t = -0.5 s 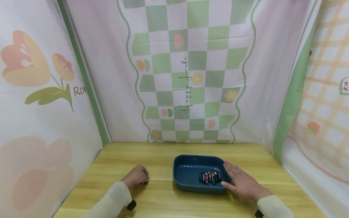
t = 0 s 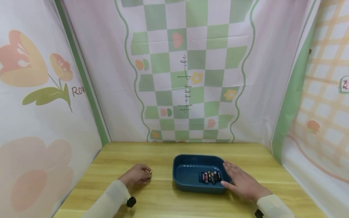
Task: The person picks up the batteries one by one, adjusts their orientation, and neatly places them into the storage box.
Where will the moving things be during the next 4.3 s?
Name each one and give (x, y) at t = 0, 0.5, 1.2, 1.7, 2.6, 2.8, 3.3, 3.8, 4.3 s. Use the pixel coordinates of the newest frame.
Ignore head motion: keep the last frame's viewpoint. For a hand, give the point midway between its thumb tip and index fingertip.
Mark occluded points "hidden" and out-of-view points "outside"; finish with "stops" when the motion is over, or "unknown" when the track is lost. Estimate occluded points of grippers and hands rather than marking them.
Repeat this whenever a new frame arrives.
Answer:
small black and gold battery: (149, 171) (151, 169) (155, 162) (160, 156) (175, 151) (178, 151) (185, 155) (190, 159) (194, 164)
left hand: (159, 174) (160, 171) (164, 164) (169, 158) (185, 154) (188, 155) (195, 158) (200, 163) (202, 168)

